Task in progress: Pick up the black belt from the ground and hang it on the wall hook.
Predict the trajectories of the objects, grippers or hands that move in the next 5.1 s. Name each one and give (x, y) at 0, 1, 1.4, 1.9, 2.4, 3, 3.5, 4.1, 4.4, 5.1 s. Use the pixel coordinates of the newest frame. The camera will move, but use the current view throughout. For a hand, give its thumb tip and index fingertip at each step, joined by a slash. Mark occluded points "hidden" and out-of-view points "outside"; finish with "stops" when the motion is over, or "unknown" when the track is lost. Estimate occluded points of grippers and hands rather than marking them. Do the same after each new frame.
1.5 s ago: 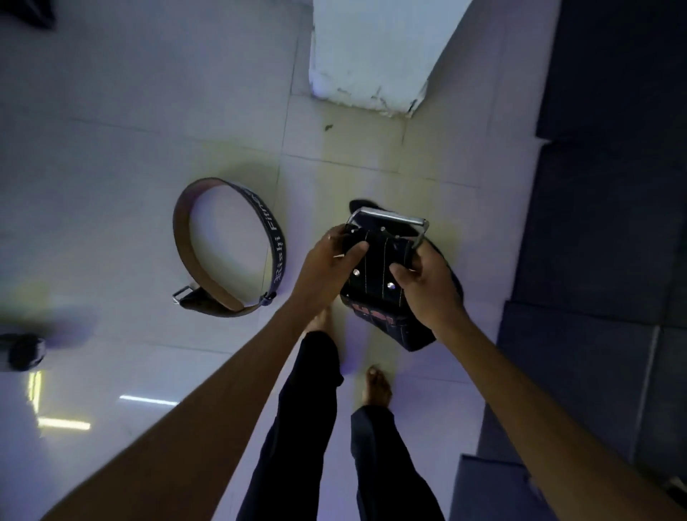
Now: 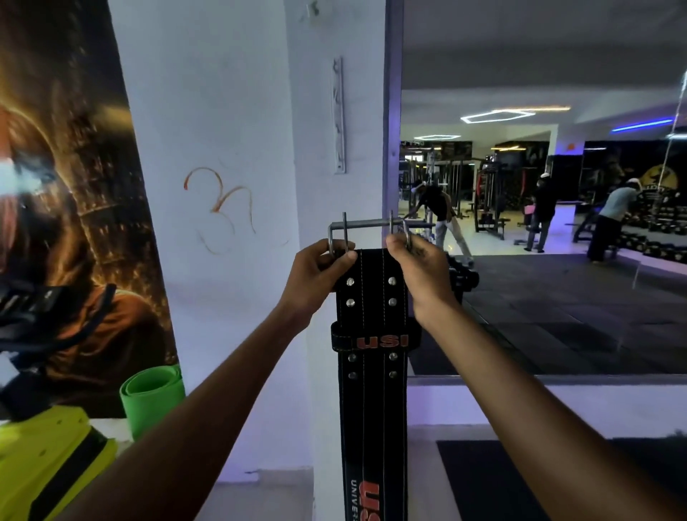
black USI weightlifting belt: (375, 473) (384, 381) (394, 390) (387, 375) (378, 373) (379, 388) (391, 380) (400, 364) (400, 372) (412, 388)
left hand: (351, 257)/(353, 252) (354, 157)/(359, 162) (364, 147)/(368, 154) (350, 135)/(354, 141) (353, 133)/(356, 138) (346, 229)/(344, 203) (371, 356)/(375, 353) (385, 362)/(389, 352) (385, 391)/(388, 389) (387, 185)/(377, 150)
right hand: (387, 238)/(385, 242) (379, 356)/(393, 367) (395, 289)/(402, 288) (391, 354)/(395, 356) (397, 123)/(393, 141) (393, 141)/(393, 163) (409, 133)/(414, 141) (427, 119)/(430, 113) (427, 128)/(434, 122) (435, 169)/(447, 160)

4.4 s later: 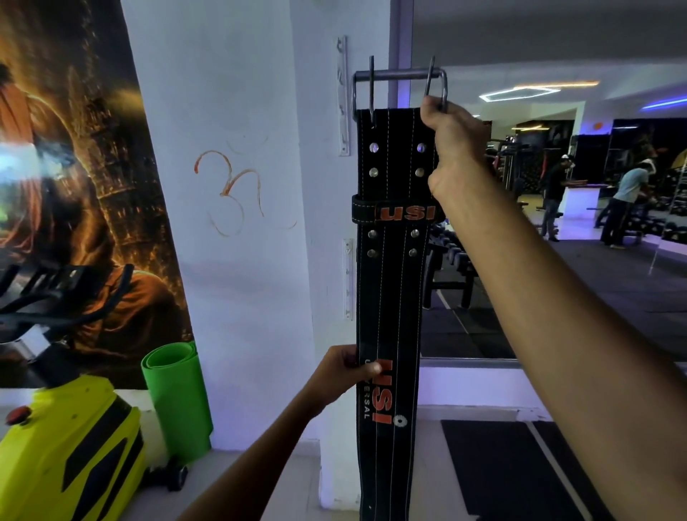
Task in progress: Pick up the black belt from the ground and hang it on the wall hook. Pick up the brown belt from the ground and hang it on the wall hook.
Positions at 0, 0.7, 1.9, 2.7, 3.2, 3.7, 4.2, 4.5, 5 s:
black USI weightlifting belt: (390, 346) (401, 360) (344, 265) (346, 243) (344, 247) (363, 300) stops
left hand: (377, 365)/(380, 363) (379, 167)/(370, 132) (336, 160)/(334, 148) (334, 154)/(328, 155) (333, 152)/(320, 150) (315, 191)/(311, 189) (269, 387)/(262, 369) outside/(222, 506) outside
right hand: (417, 109)/(423, 103) (427, 150)/(440, 141) (361, 153)/(363, 150) (354, 151)/(363, 140) (352, 146)/(364, 135) (353, 189)/(355, 177) (320, 380)/(324, 358) (285, 518)/(285, 486) outside

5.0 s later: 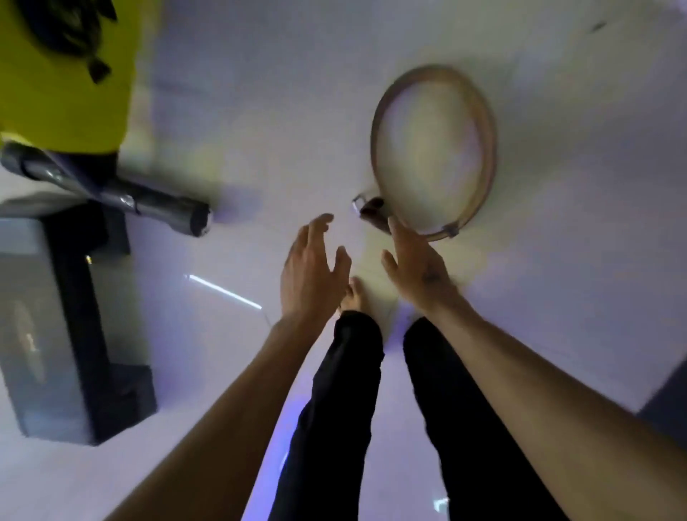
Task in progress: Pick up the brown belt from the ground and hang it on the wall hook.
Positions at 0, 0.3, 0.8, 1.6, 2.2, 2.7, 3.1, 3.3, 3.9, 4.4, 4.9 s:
brown and black Rishi Fitness belt: (464, 86) (494, 156) (504, 90) hidden hidden hidden hidden hidden hidden hidden hidden
left hand: (339, 251)/(331, 220) (339, 239)/(326, 216) (382, 270)/(339, 231) unknown
right hand: (387, 248)/(398, 219) (384, 235)/(384, 224) (461, 238)/(452, 225) unknown

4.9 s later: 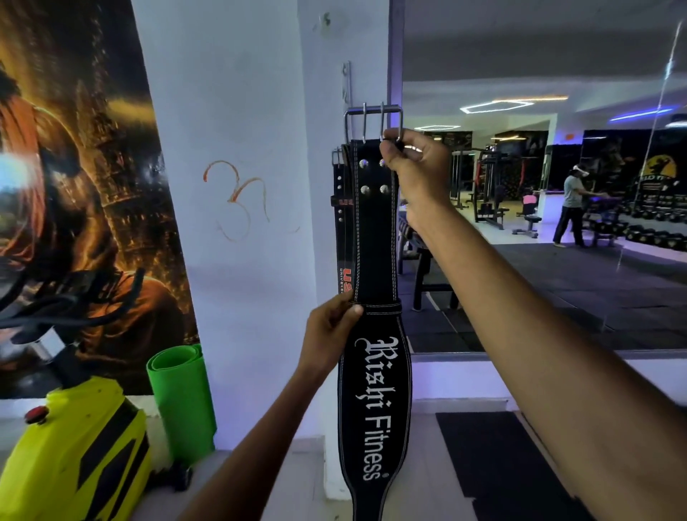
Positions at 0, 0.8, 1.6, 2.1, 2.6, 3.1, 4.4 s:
brown and black Rishi Fitness belt: (376, 365) (387, 361) (399, 380) (432, 379) (419, 332) (361, 271) (347, 219)
left hand: (357, 310)/(364, 297) (366, 338)/(369, 340) (363, 159)/(362, 148) (405, 183)/(404, 164) (392, 177)/(392, 161) (354, 154)/(355, 145) (341, 105)/(336, 96)
right hand: (383, 153)/(387, 140) (390, 142)/(394, 130) (395, 157)/(409, 144) (429, 176)/(428, 162) (411, 174)/(413, 157) (370, 159)/(370, 145) (352, 109)/(355, 96)

